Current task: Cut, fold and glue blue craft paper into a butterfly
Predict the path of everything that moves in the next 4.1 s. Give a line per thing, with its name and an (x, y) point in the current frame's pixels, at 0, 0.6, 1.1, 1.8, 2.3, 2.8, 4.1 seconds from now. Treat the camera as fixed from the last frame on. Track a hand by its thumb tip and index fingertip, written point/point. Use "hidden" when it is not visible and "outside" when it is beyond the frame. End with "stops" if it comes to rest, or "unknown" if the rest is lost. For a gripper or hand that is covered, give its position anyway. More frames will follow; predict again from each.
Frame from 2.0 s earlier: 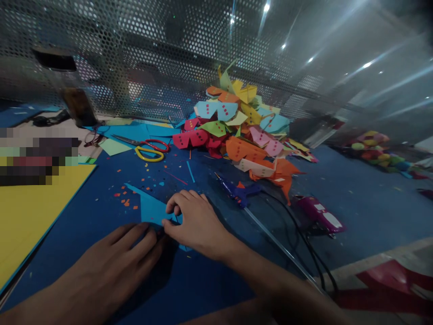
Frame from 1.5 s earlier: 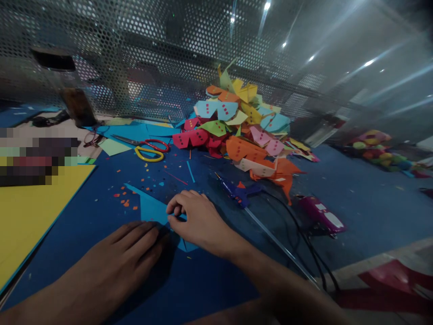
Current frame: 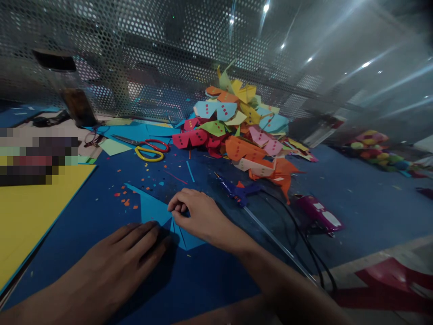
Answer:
folded blue paper butterfly: (170, 220) (173, 221) (172, 220) (173, 209) (172, 203) (167, 207) (160, 217)
left hand: (140, 258)/(170, 244) (140, 254)/(170, 242) (150, 241)/(166, 236) (138, 200)/(141, 199) (168, 206)/(169, 197) (170, 214)/(168, 210) (162, 212)/(157, 210)
right hand: (178, 212)/(170, 212) (178, 210)/(179, 213) (177, 212)/(180, 213) (177, 203)/(178, 198) (178, 192)/(183, 185) (170, 199)/(177, 190) (161, 211)/(171, 198)

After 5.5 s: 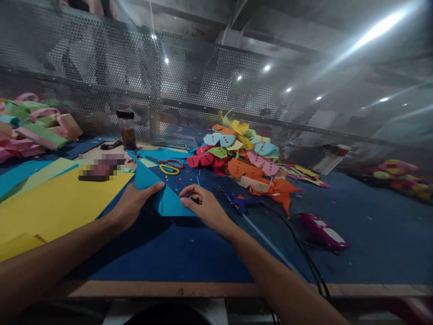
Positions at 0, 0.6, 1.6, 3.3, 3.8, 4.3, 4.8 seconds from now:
left hand: (167, 183)/(160, 186) (167, 181)/(158, 184) (166, 181)/(160, 181) (170, 189)/(163, 195) unknown
right hand: (181, 199)/(180, 198) (182, 205)/(178, 203) (184, 206)/(177, 206) (173, 214)/(182, 213) (174, 213)/(184, 211) (175, 213)/(182, 210) (175, 211)/(179, 206)

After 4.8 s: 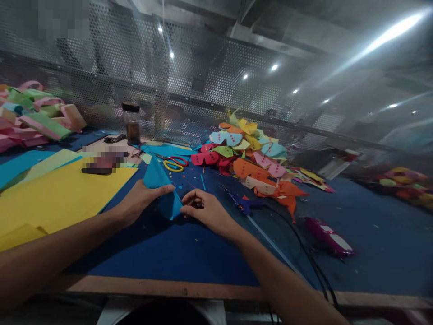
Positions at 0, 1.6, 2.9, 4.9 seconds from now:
left hand: (177, 186)/(168, 191) (178, 189)/(177, 188) (177, 186)/(177, 188) unknown

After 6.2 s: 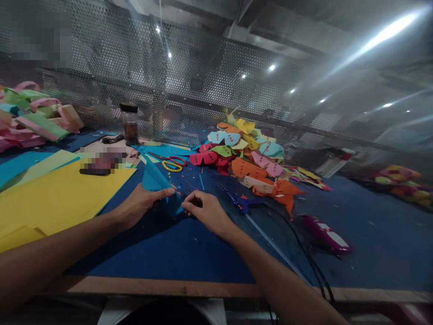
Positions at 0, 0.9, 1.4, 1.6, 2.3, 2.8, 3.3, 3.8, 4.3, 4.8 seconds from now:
right hand: (182, 204)/(184, 207) (183, 199)/(187, 206) (179, 200)/(183, 207) (178, 202)/(182, 208) (177, 203)/(181, 209) (177, 200)/(181, 210) (180, 204)/(182, 210) (175, 206)/(180, 213) (171, 212)/(179, 218) (171, 208)/(176, 219)

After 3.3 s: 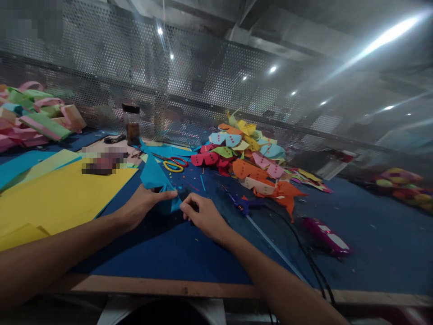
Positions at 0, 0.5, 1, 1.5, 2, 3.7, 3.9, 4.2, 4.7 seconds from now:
folded blue paper butterfly: (162, 187) (162, 187) (163, 187) (162, 186) (162, 186) (173, 203) (174, 203) (176, 202) (182, 194)
left hand: (179, 192)/(171, 193) (180, 192)/(170, 194) (181, 193)/(173, 193) (180, 191)/(172, 195) (180, 191)/(172, 193) (185, 219)/(181, 208) (185, 220)/(183, 210) (188, 221)/(185, 210) (185, 224)/(177, 215)
right hand: (181, 204)/(183, 211) (176, 207)/(181, 214) (172, 212)/(180, 218) (172, 209)/(177, 220) (176, 206)/(175, 223) (178, 201)/(183, 203) (180, 199)/(184, 203) (180, 197)/(186, 201) (184, 191)/(190, 195)

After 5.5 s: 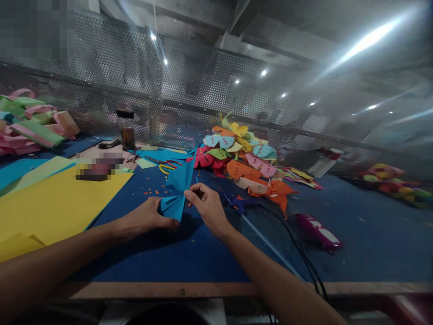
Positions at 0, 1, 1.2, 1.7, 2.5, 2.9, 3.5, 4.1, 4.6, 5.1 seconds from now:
folded blue paper butterfly: (179, 194) (179, 194) (180, 193) (168, 209) (166, 196) (165, 200) (165, 203) (165, 204) (164, 207) (163, 208)
left hand: (180, 226)/(174, 221) (179, 228)/(173, 221) (183, 219)/(181, 210) (180, 196)/(176, 197) (181, 180)/(175, 180) (179, 181)/(174, 184) (184, 192)/(179, 191) (183, 194)/(177, 194) (183, 193)/(177, 194) (180, 193)/(173, 197)
right hand: (184, 190)/(188, 196) (184, 190)/(188, 197) (185, 189)/(189, 196) (171, 206)/(177, 208) (170, 193)/(179, 194) (167, 198)/(176, 201) (180, 184)/(181, 186) (179, 186)/(183, 188) (180, 186)/(183, 189) (178, 190)/(178, 189)

